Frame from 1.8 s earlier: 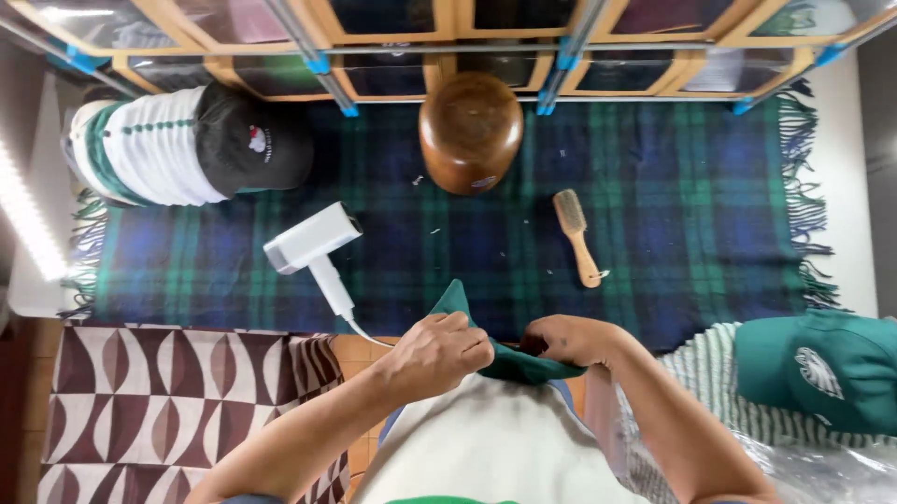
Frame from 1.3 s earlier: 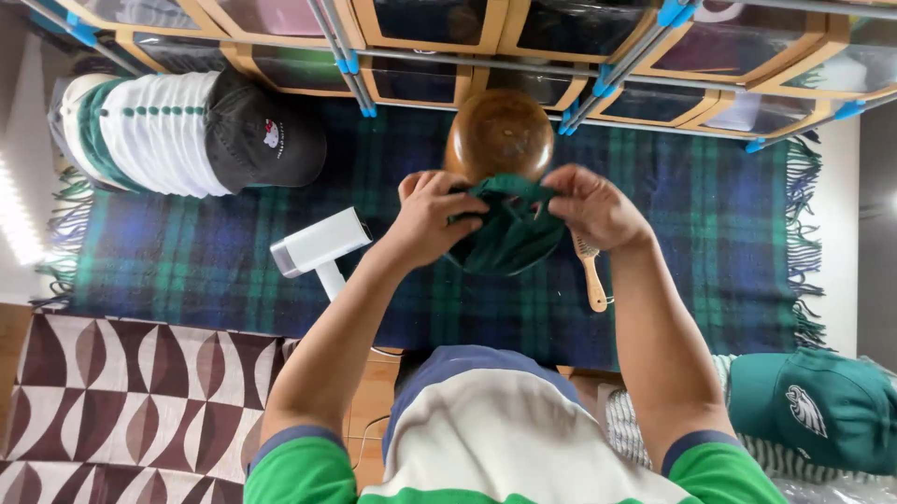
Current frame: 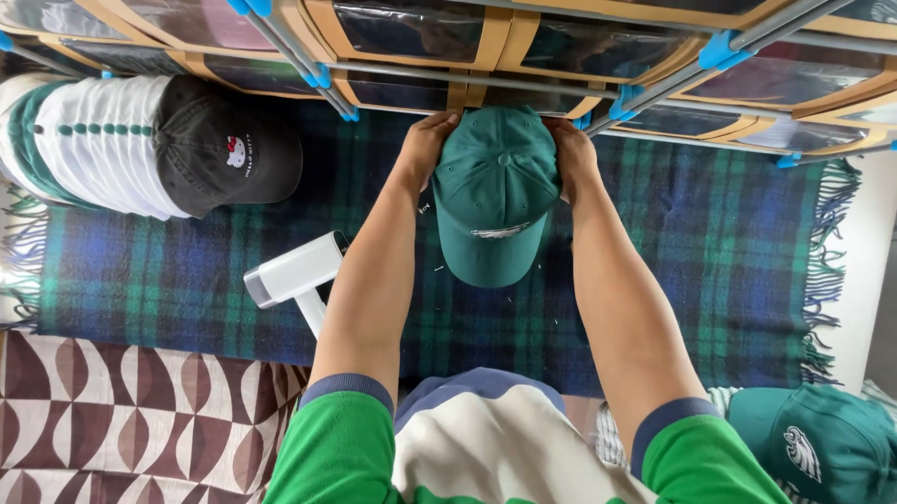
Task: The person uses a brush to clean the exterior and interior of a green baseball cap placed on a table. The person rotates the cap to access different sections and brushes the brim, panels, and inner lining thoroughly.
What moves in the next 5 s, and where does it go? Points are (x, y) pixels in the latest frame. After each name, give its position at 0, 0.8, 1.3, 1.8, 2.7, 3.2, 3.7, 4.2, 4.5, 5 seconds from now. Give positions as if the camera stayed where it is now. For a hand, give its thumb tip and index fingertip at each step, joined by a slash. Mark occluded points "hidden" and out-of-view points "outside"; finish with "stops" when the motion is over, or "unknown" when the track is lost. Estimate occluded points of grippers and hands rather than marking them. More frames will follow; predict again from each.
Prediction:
green baseball cap: (495, 193) (491, 298) (486, 295) (485, 290) (486, 282) (483, 308) (481, 308) (488, 302) (492, 299) (486, 285)
wooden bristle brush: (587, 325) (587, 325) (587, 325) (587, 325) (587, 325) (587, 325) (587, 325) (590, 296) (602, 287) (550, 266)
left hand: (463, 119)/(465, 112) (433, 253)/(440, 228) (465, 210)/(470, 205) (467, 210)/(473, 210) (434, 313)/(435, 309) (463, 263)/(456, 232) (459, 236)/(467, 224) (432, 267)/(420, 235) (464, 277)/(448, 246) (422, 297)/(419, 279)
right hand: (539, 134)/(531, 129) (558, 252)/(526, 242) (521, 215)/(517, 212) (521, 213)/(505, 222) (514, 328)/(515, 321) (513, 241)/(511, 216) (520, 233)/(512, 221) (576, 309)/(600, 295) (596, 302)/(601, 297) (557, 268)/(549, 252)

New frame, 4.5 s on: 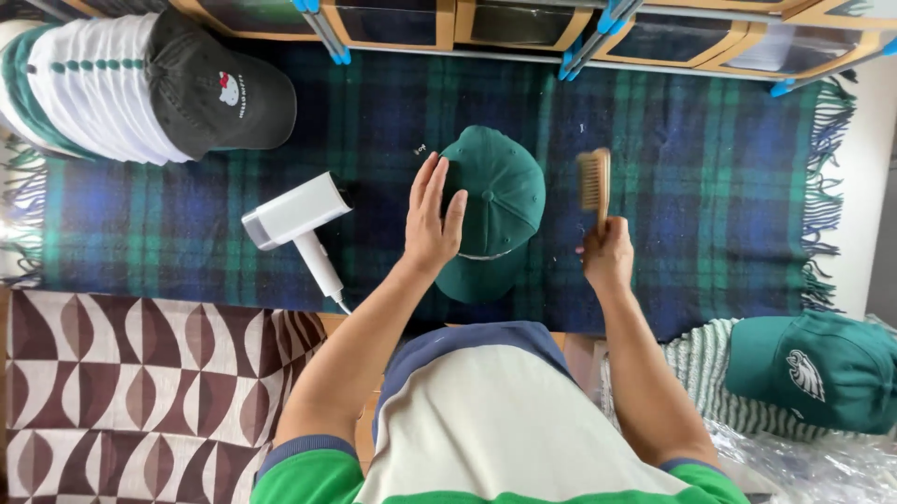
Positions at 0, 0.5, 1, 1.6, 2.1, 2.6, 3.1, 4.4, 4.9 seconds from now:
wooden bristle brush: (598, 202) (545, 175) (523, 168) (524, 131) (558, 200) (552, 243) (529, 225) (521, 173) (578, 186)
left hand: (461, 193)/(444, 159) (421, 228)/(417, 216) (425, 245)/(434, 261) (467, 178)/(452, 152) (493, 150)/(488, 131) (491, 138)/(487, 131) (480, 139)/(481, 137) (470, 140)/(468, 150) (468, 140)/(469, 149)
right hand: (594, 233)/(599, 228) (554, 198)/(545, 183) (538, 198)/(534, 179) (541, 146)/(537, 132) (563, 217)/(566, 202) (554, 256)/(557, 241) (538, 263)/(544, 232) (546, 204)/(536, 175) (586, 216)/(589, 197)

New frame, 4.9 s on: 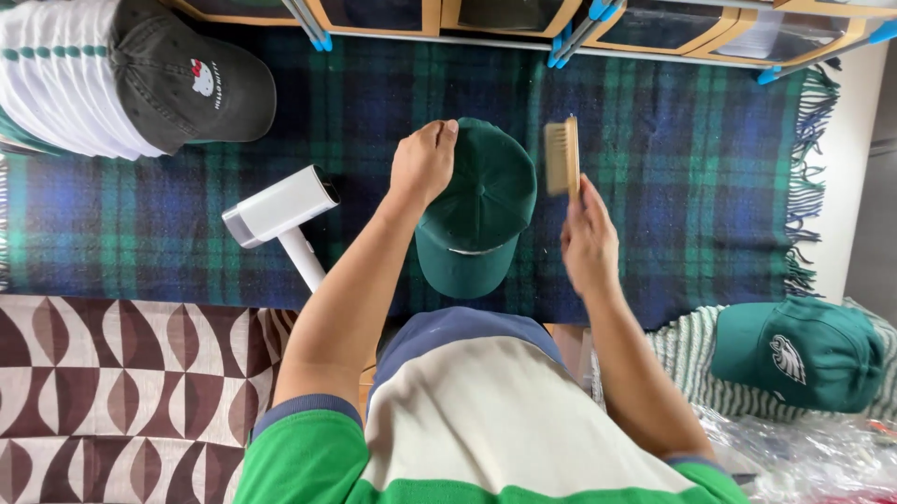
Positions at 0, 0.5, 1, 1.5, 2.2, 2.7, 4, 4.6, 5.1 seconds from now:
wooden bristle brush: (569, 172) (543, 226) (501, 181) (559, 182) (541, 245) (539, 191) (565, 179) (500, 157) (445, 102)
left hand: (455, 126)/(455, 135) (456, 125)/(456, 137) (457, 127)/(457, 141) (454, 125)/(453, 133) (455, 123)/(453, 132) (455, 122)/(454, 130) (456, 123)/(456, 131) (513, 191)/(482, 145) (429, 118)/(425, 97)
right hand: (577, 202)/(579, 183) (539, 245)/(542, 228) (524, 212)/(523, 184) (567, 217)/(578, 195) (537, 264)/(536, 264) (544, 215)/(541, 217) (571, 199)/(557, 206) (486, 210)/(503, 170) (493, 210)/(493, 198)

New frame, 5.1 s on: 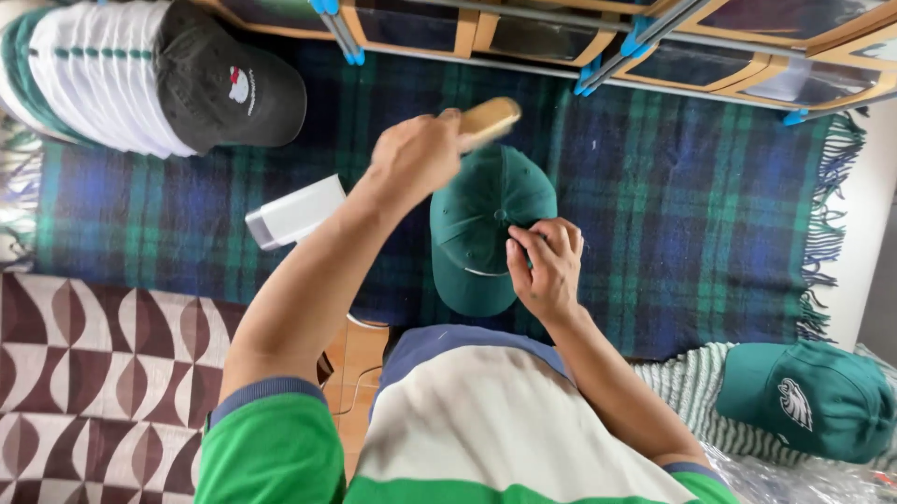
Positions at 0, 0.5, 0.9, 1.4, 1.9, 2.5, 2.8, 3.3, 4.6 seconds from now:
wooden bristle brush: (472, 130) (500, 140) (465, 129) (437, 217) (422, 234) (483, 229) (414, 220) (450, 217) (475, 161)
left hand: (456, 145)/(453, 123) (494, 138)/(487, 143) (458, 141)/(444, 131) (430, 243)/(410, 211) (423, 255)/(407, 227) (468, 255)/(472, 219) (406, 228)/(405, 212) (434, 251)/(438, 224) (452, 175)/(461, 151)
right hand: (512, 239)/(513, 227) (503, 238)/(508, 232) (530, 209)/(530, 202) (517, 185)/(516, 160) (517, 172)/(518, 150) (531, 171)/(529, 157) (540, 167)/(531, 157) (541, 169)/(535, 164) (543, 176)/(538, 167)

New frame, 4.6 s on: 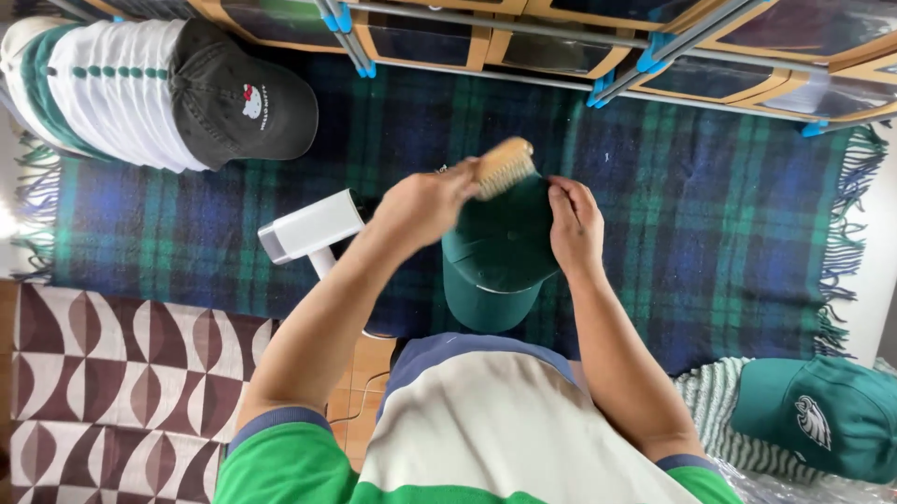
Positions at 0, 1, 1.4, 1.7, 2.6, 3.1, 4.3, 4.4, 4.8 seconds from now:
wooden bristle brush: (486, 176) (444, 261) (481, 278) (435, 285) (424, 259) (479, 244) (472, 150) (506, 155) (492, 208)
left hand: (463, 191)/(472, 166) (439, 289)/(426, 259) (466, 310)/(470, 291) (434, 313)/(415, 283) (425, 291)/(410, 259) (465, 277)/(469, 248) (462, 150)/(464, 153) (484, 163)/(496, 143) (469, 233)/(480, 196)
right hand: (556, 189)/(550, 179) (532, 197)/(540, 170) (536, 183)/(536, 163) (539, 184)/(536, 166) (548, 181)/(543, 168) (547, 184)/(545, 170) (553, 185)/(546, 174) (553, 185)/(547, 173) (552, 192)/(547, 179)

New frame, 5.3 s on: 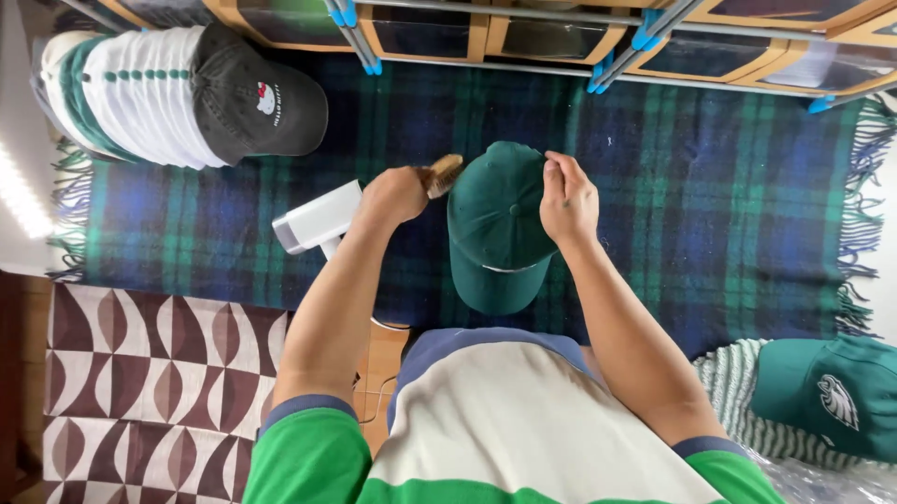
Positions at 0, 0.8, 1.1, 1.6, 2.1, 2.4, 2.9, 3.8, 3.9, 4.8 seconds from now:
wooden bristle brush: (433, 181) (512, 157) (516, 140) (477, 160) (448, 190) (441, 227) (490, 244) (440, 187) (426, 219) (522, 198)
left hand: (424, 193)/(425, 184) (492, 161)/(503, 143) (503, 139)/(508, 142) (448, 176)/(467, 153) (444, 222)/(430, 190) (444, 258)/(426, 225) (477, 275)/(478, 249) (436, 213)/(425, 183) (422, 232)/(415, 216) (517, 236)/(515, 236)
right hand: (554, 163)/(546, 153) (570, 173)/(562, 170) (569, 175)/(560, 173) (555, 166)/(548, 154) (548, 165)/(543, 149) (546, 162)/(540, 149) (553, 163)/(545, 153) (552, 162)/(545, 153) (554, 162)/(545, 153) (507, 232)/(514, 200)

